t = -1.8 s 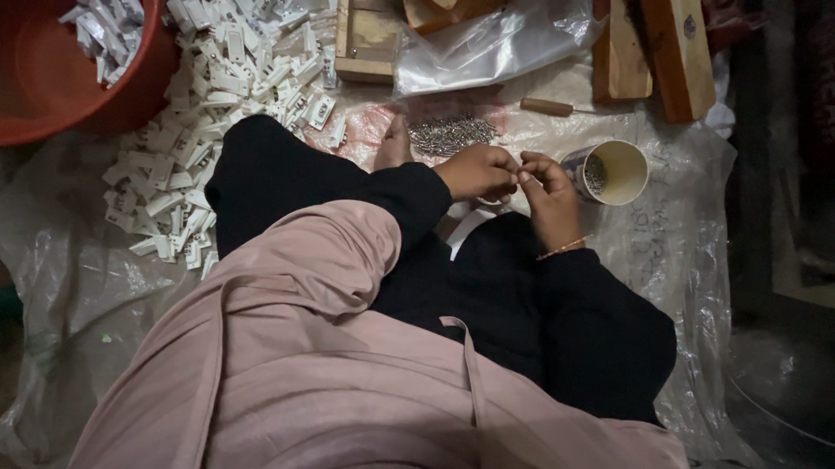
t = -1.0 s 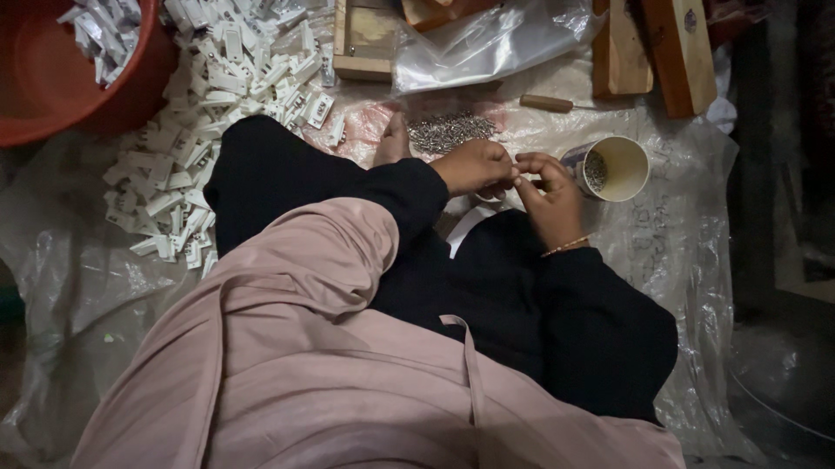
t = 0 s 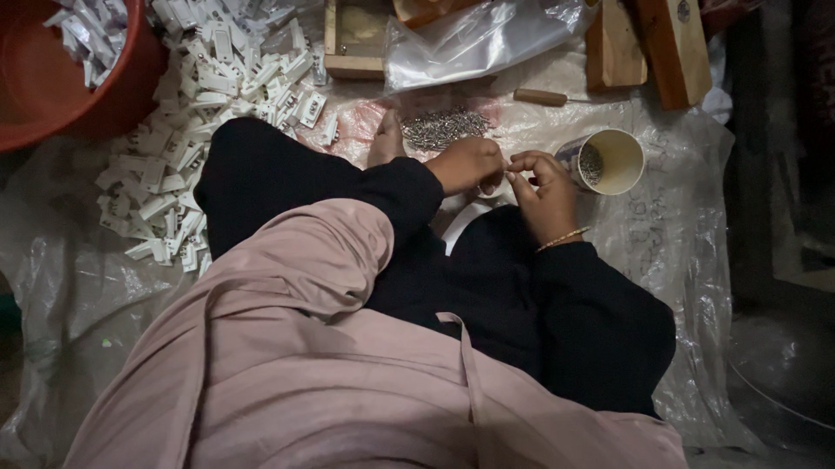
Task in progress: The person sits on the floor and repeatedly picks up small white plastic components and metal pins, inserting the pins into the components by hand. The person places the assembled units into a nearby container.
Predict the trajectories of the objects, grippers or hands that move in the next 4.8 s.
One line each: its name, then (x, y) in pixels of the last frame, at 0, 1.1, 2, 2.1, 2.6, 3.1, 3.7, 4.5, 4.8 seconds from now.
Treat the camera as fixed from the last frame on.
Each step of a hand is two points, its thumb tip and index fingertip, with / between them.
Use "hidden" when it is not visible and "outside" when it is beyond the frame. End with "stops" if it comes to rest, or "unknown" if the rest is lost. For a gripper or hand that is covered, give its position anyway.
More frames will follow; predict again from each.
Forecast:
small metal terminal with screw: (506, 169) (508, 169) (506, 169) (506, 170) (502, 169) (504, 173) (503, 173) (506, 176) (605, 161)
left hand: (504, 160)/(499, 174) (508, 161)/(503, 173) (507, 163)/(499, 172) (506, 165)/(497, 175) (506, 163)/(495, 175) (511, 169)/(496, 174) (503, 170)/(500, 175) (500, 164)/(488, 170) (500, 174)/(482, 172)
right hand: (511, 174)/(514, 169) (512, 173)/(514, 167) (511, 172)/(515, 168) (510, 171)/(514, 167) (504, 173)/(507, 168) (508, 179)/(511, 172) (505, 180)/(509, 176) (512, 183)/(514, 178) (606, 164)/(612, 163)

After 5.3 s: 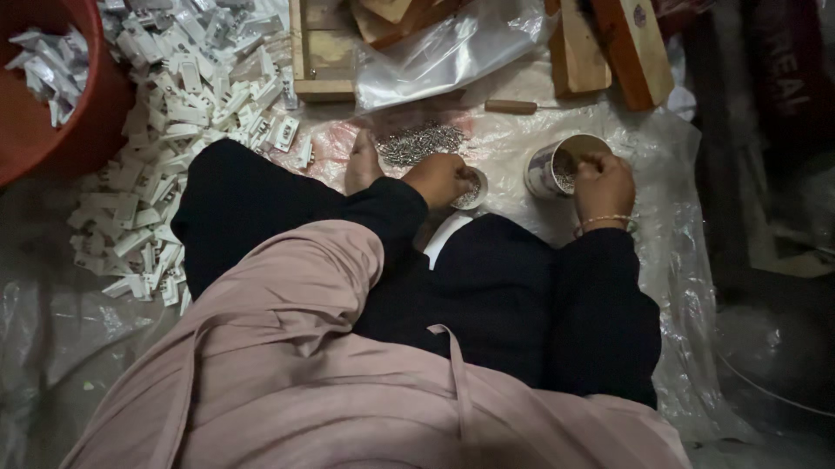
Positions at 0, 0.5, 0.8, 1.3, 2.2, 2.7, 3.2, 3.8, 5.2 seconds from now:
left hand: (472, 185)/(466, 177) (476, 138)/(486, 162) (477, 138)/(489, 161) (485, 153)/(489, 175) (486, 174)/(479, 182) (485, 167)/(478, 181) (486, 166)/(475, 181) (485, 166)/(472, 184) (484, 179)/(472, 189)
right hand: (583, 166)/(589, 161) (492, 188)/(493, 175) (464, 197)/(464, 178) (480, 184)/(484, 179) (486, 178)/(489, 174) (488, 178)/(493, 173) (488, 178)/(492, 175) (488, 181)/(493, 178) (486, 183)/(493, 183)

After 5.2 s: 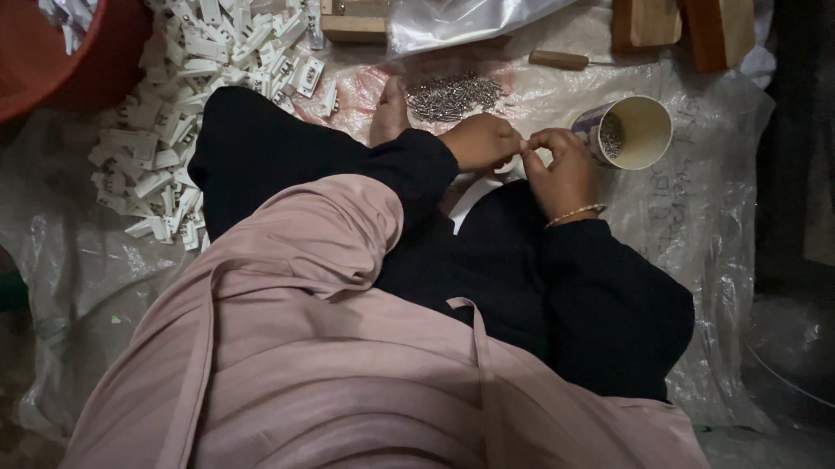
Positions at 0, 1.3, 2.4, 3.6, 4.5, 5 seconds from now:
left hand: (523, 144)/(508, 155) (521, 112)/(503, 134) (520, 83)/(528, 114) (530, 152)/(523, 159) (524, 150)/(512, 160) (527, 147)/(508, 163)
right hand: (525, 149)/(532, 150) (602, 138)/(618, 120) (545, 225)/(540, 220) (533, 148)/(535, 148) (527, 160)/(533, 156) (521, 164)/(528, 160)

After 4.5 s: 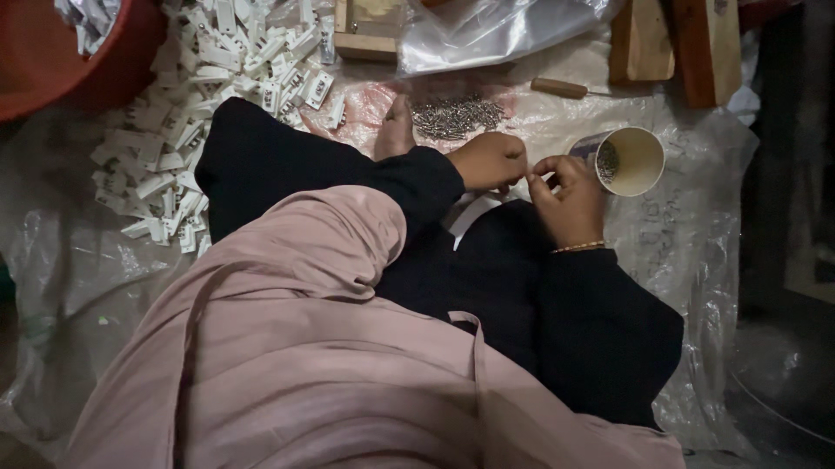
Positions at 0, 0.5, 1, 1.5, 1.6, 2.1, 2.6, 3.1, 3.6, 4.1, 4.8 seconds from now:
left hand: (529, 165)/(516, 175) (532, 163)/(512, 177) (528, 167)/(518, 175) (516, 161)/(513, 165) (517, 158)/(511, 158) (537, 149)/(506, 167) (544, 133)/(538, 171) (530, 155)/(527, 163) (527, 151)/(525, 162) (528, 157)/(521, 163) (525, 166)/(518, 162)
right hand: (531, 175)/(538, 172) (525, 179)/(532, 176) (529, 174)/(535, 171) (526, 180)/(531, 177) (541, 177)/(546, 175) (619, 160)/(637, 154) (513, 180)/(524, 166) (531, 158)/(536, 157) (534, 162)/(539, 159) stops

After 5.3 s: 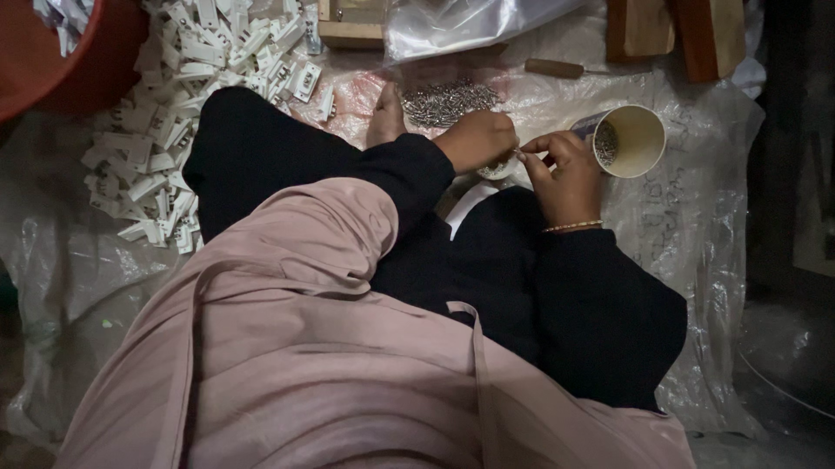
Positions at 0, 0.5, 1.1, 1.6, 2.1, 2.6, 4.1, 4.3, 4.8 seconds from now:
left hand: (515, 141)/(509, 148) (518, 146)/(511, 152) (520, 147)/(513, 151) (524, 136)/(511, 151) (526, 146)/(508, 163) (523, 144)/(510, 159) (460, 83)/(454, 74) (438, 92)/(438, 90) (428, 108)/(414, 99)
right hand: (522, 155)/(531, 151) (525, 154)/(533, 150) (526, 155)/(532, 151) (523, 156)/(533, 151) (524, 158)/(535, 154) (524, 160)/(535, 158) (624, 139)/(641, 130) (583, 145)/(595, 135) (536, 176)/(542, 158)

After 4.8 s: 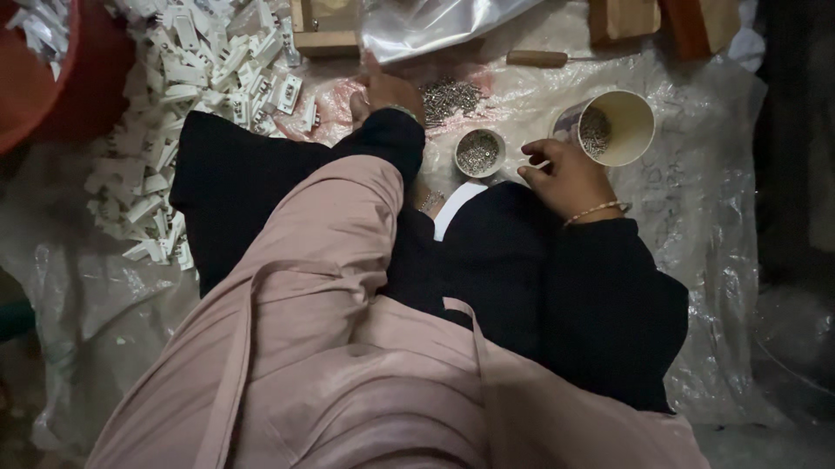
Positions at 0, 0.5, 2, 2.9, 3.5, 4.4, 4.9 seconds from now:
left hand: (409, 103)/(395, 94) (435, 105)/(431, 109) (454, 75)/(450, 82) (455, 72)/(462, 85) (463, 161)/(482, 172) (486, 171)/(496, 184) (496, 183)/(502, 195)
right hand: (520, 169)/(525, 150) (518, 173)/(526, 153) (512, 178)/(517, 157) (510, 170)/(514, 152) (492, 227)/(496, 212) (449, 258)/(447, 242) (496, 203)/(491, 191)

